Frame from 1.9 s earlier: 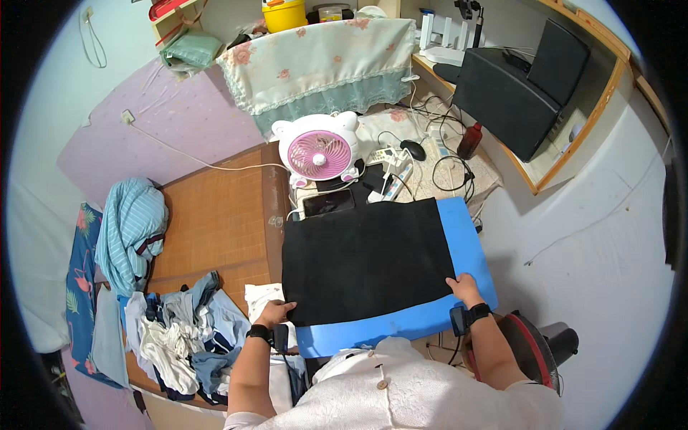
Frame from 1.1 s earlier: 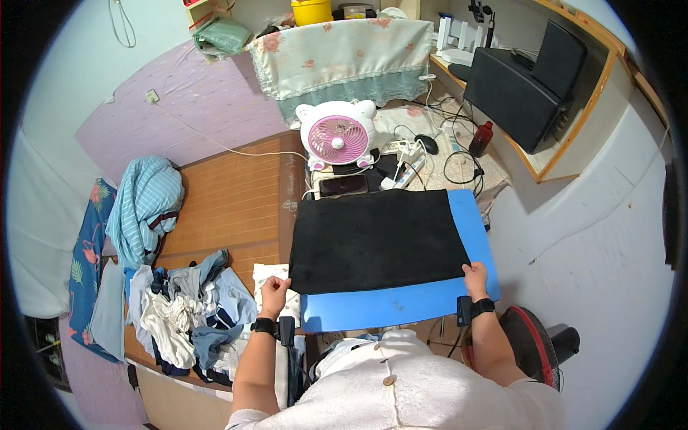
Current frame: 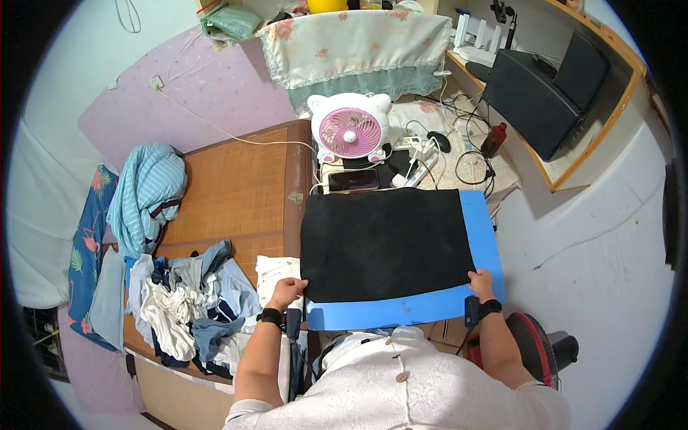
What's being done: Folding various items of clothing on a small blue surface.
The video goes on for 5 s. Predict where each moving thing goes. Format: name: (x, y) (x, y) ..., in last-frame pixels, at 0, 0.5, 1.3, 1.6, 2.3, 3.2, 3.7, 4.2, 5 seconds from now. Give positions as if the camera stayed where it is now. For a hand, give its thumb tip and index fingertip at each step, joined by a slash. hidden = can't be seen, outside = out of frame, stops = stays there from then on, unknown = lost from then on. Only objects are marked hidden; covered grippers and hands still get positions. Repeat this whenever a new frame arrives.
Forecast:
black garment: (385, 245) (384, 242) (383, 249) (388, 243) (404, 224) (406, 249) (409, 243) (443, 211) (478, 225)
left hand: (304, 277)/(301, 283) (299, 272)/(296, 275) (282, 260)/(284, 262) (383, 282)/(374, 266) (402, 233)/(411, 229) (405, 239)/(414, 230) (393, 221)/(403, 215) (402, 156)/(406, 153) (420, 171)/(426, 174)
right hand: (470, 269)/(471, 277) (470, 272)/(473, 279) (460, 267)/(462, 273) (464, 271)/(469, 273) (457, 269)/(462, 259) (413, 299)/(420, 290) (432, 281)/(435, 276) (503, 211)/(501, 202) (471, 251)/(473, 240)

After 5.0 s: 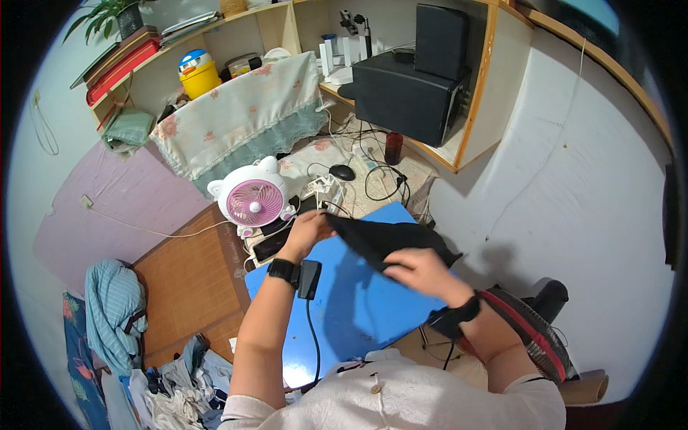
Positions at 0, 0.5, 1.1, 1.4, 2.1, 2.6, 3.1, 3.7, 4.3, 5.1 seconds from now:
black garment: (392, 240) (349, 292) (343, 304) (347, 306) (349, 306) (345, 305) (342, 306) (344, 305) (346, 308) (346, 318)
left hand: (322, 215)/(330, 214) (304, 296)/(292, 293) (296, 313)/(287, 312) (308, 292)/(303, 278) (299, 287)/(294, 280) (291, 294)/(282, 280) (305, 324)/(285, 304) (307, 341)/(295, 343) (309, 345)/(302, 346) (308, 348)/(298, 357)
right hand: (391, 269)/(389, 258) (370, 277)/(368, 272) (379, 258)/(383, 256) (374, 255)/(375, 253) (385, 250)/(389, 251) (393, 252)/(392, 248) (387, 280)/(394, 264) (400, 298)/(409, 294) (409, 302)/(416, 300) (404, 305)/(417, 300)

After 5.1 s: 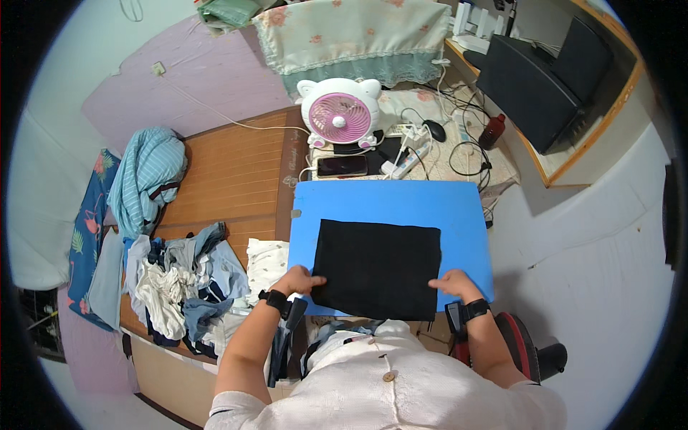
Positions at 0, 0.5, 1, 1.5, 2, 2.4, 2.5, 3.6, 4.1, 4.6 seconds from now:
black garment: (376, 269) (370, 267) (270, 288) (220, 353) (228, 351) (234, 341) stops
blue denim jeans: (202, 315) (202, 315) (202, 315) (202, 315) (202, 315) (202, 315) (202, 315) (181, 286) (166, 216) (249, 202)
left hand: (324, 279)/(310, 284) (323, 258)/(318, 260) (248, 301)/(248, 303) (234, 380)/(237, 382) (275, 358)/(255, 350) (220, 323)/(225, 326) (213, 318)/(220, 321) (201, 319)/(200, 322) (185, 262)/(159, 273) (196, 216)/(202, 210)
right hand: (431, 285)/(444, 287) (420, 257)/(422, 255) (321, 242)/(322, 234) (243, 302)/(241, 293) (273, 336)/(256, 336) (249, 321)/(249, 320) (247, 317)/(249, 317) (157, 269)/(153, 265) (113, 210)/(108, 203) (281, 129)/(278, 120)

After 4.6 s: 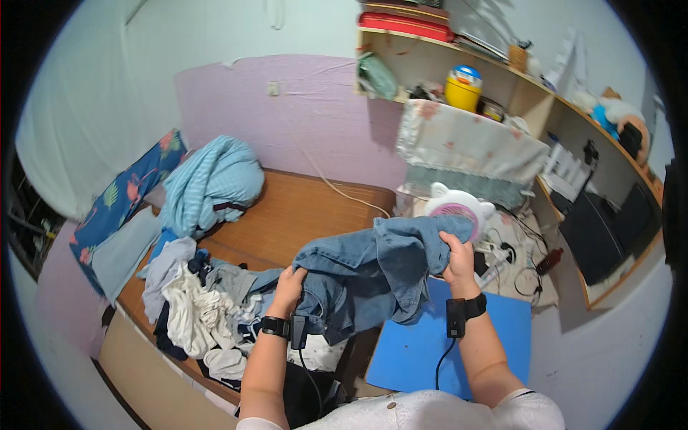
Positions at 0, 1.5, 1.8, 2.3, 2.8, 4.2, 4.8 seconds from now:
blue denim jeans: (365, 274) (456, 317) (455, 321) (445, 322) (446, 322) (438, 329) (444, 296)
left hand: (306, 265)/(312, 262) (403, 351)/(397, 351) (393, 326)/(394, 327) (382, 301)/(384, 302) (373, 318)/(377, 312) (399, 301)/(394, 305) (386, 244)/(390, 246)
right hand: (444, 230)/(442, 221) (420, 334)/(424, 315) (433, 335)/(435, 328) (453, 322)/(454, 329) (414, 337)/(407, 319) (487, 327)/(483, 331) (505, 281)/(497, 279)

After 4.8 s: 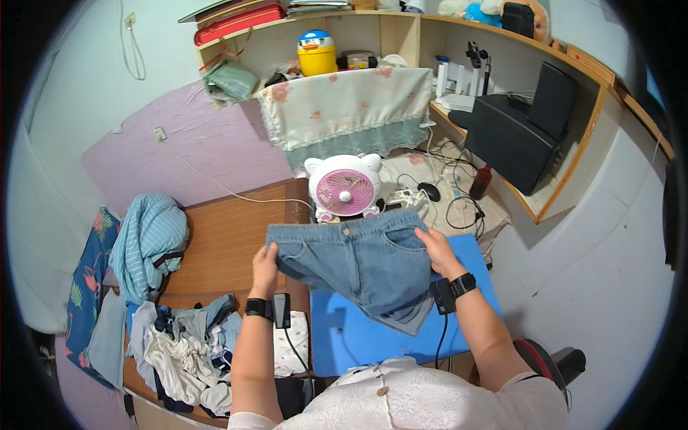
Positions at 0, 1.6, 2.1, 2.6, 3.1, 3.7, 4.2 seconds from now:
blue denim jeans: (360, 267) (276, 308) (282, 317) (279, 323) (279, 327) (280, 327) (240, 323)
left hand: (271, 244)/(278, 244) (240, 273)/(244, 274) (262, 284)/(261, 277) (256, 279)/(258, 284) (255, 290)/(259, 292) (258, 290)/(259, 291) (204, 297)/(205, 293)
right hand: (414, 229)/(406, 230) (276, 259)/(285, 266) (271, 275)/(277, 276) (265, 300)/(263, 280) (262, 297)/(266, 292) (268, 301)/(261, 293) (280, 276)/(268, 259)

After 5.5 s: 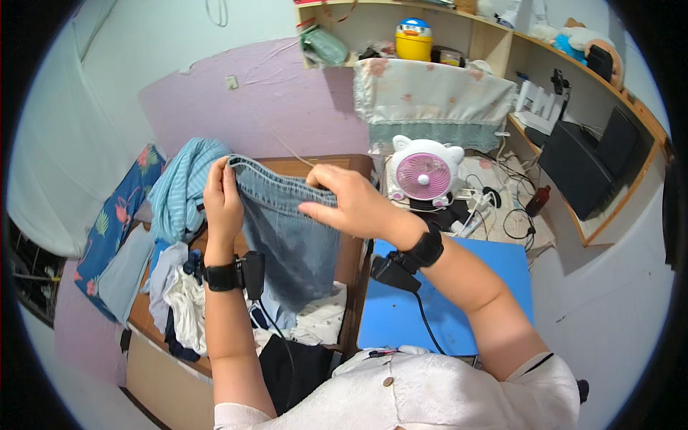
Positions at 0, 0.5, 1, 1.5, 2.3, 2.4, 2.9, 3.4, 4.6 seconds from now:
blue denim jeans: (290, 239) (476, 249) (443, 303) (437, 299) (427, 305) (427, 305) (426, 299) (434, 300) (451, 302)
left hand: (228, 164)/(233, 156) (494, 169)/(498, 162) (449, 240)/(446, 235) (386, 270)/(384, 264) (373, 269)/(373, 266) (374, 270)/(373, 266) (374, 258)/(370, 254) (422, 278)/(423, 263) unknown
right hand: (310, 203)/(318, 185) (527, 246)/(528, 241) (514, 302)/(518, 302) (486, 281)/(489, 274) (445, 272)/(445, 269) (445, 275)/(446, 271) (445, 266)/(449, 263) (505, 289)/(517, 284) (545, 290)/(546, 296)

